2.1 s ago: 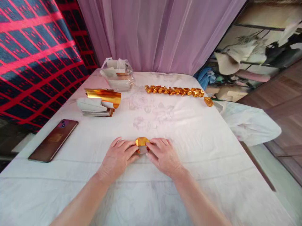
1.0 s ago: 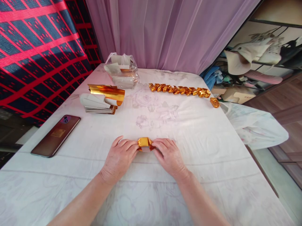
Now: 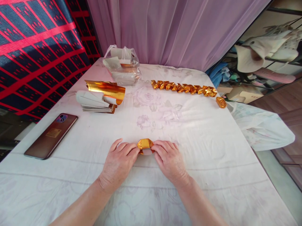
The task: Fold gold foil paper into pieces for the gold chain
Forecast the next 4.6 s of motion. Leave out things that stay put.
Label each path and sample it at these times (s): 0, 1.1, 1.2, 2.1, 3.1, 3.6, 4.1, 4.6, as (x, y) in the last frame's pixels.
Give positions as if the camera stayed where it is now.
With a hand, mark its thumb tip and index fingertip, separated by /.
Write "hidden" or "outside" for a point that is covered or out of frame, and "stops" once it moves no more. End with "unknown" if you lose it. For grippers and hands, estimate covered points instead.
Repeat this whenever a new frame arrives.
left hand: (136, 151)/(139, 151) (136, 151)/(140, 150) (136, 150)/(140, 150) (137, 150)/(141, 149) (136, 147)/(135, 150) stops
right hand: (157, 150)/(151, 149) (155, 151)/(151, 150) (155, 150)/(151, 150) (156, 148)/(151, 148) (155, 144)/(152, 145) stops

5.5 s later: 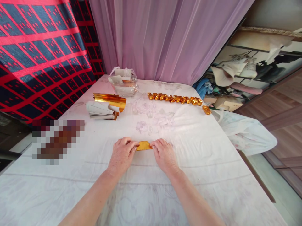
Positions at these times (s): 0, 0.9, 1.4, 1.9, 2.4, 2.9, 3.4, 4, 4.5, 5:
folded gold foil paper piece: (144, 146) (143, 143) (144, 144) (141, 146) (142, 145) (140, 147) (139, 146) (142, 146) (145, 144) (151, 151)
left hand: (134, 145)/(139, 145) (135, 145)/(139, 143) (133, 146)/(139, 142) (133, 148)/(137, 146) (131, 147)/(133, 143) (130, 149)/(133, 142) (134, 144)/(134, 143) (133, 145)/(136, 146) (134, 145)/(140, 142) (146, 157)/(147, 157)
right hand: (154, 145)/(150, 146) (149, 144)/(150, 144) (154, 145)/(150, 145) (147, 140)/(143, 140) (140, 146)/(143, 144) (143, 141)/(145, 143) (142, 141)/(144, 142) (145, 139)/(145, 140) (152, 148)/(151, 149) (156, 143)/(152, 143)

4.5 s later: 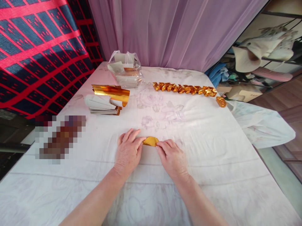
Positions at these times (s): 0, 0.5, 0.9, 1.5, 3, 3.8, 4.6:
folded gold foil paper piece: (151, 141) (157, 149) (162, 152) (161, 153) (161, 152) (157, 148) (151, 141)
left hand: (139, 143)/(146, 139) (153, 156)/(154, 156) (160, 164)/(161, 151) (159, 165)/(159, 150) (159, 164)/(160, 151) (157, 159)/(156, 149) (145, 147)/(148, 144)
right hand: (159, 146)/(157, 146) (163, 141)/(159, 140) (162, 142)/(158, 141) (159, 142)/(158, 134) (159, 140)/(159, 134) (162, 140)/(156, 141) (152, 144)/(156, 143)

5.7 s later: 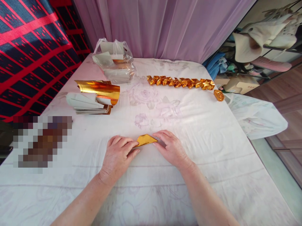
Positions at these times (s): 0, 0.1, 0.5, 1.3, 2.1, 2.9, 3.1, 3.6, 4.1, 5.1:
folded gold foil paper piece: (146, 140) (145, 140) (144, 139) (143, 139) (140, 137) (140, 136) (140, 137) (139, 139) (139, 140) (140, 142)
left hand: (138, 148)/(138, 145) (137, 147)/(138, 144) (135, 146)/(137, 142) (132, 143)/(134, 140) (130, 141)/(131, 138) (130, 142)/(130, 140) (130, 142)/(129, 142) (129, 143)/(129, 145) stops
right hand: (155, 141)/(151, 136) (155, 141)/(151, 137) (155, 140)/(152, 139) (154, 140)/(151, 141) (153, 141)/(147, 139) (153, 139)/(149, 139) (153, 140)/(149, 139) (151, 141)/(149, 143) stops

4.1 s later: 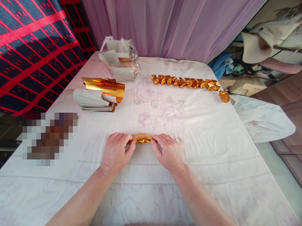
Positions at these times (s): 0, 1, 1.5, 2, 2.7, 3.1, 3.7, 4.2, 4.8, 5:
left hand: (133, 141)/(132, 144) (134, 141)/(133, 144) (135, 141)/(133, 144) (133, 140)/(131, 145) (134, 140)/(132, 147) (134, 141)/(133, 146) (134, 142)/(134, 146) (134, 142)/(134, 148) stops
right hand: (154, 140)/(151, 141) (154, 141)/(151, 142) (154, 141)/(153, 144) (153, 141)/(154, 147) (154, 141)/(155, 149) (154, 141)/(153, 145) stops

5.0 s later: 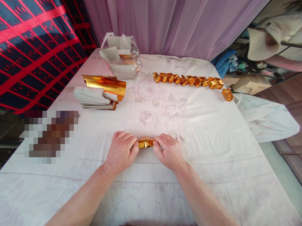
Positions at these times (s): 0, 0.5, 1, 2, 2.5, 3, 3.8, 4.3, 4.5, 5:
right hand: (157, 141)/(153, 145) (156, 141)/(154, 146) (157, 140)/(155, 146) (156, 142)/(157, 150) (156, 142)/(153, 147) (156, 140)/(154, 144) (156, 142)/(157, 152) stops

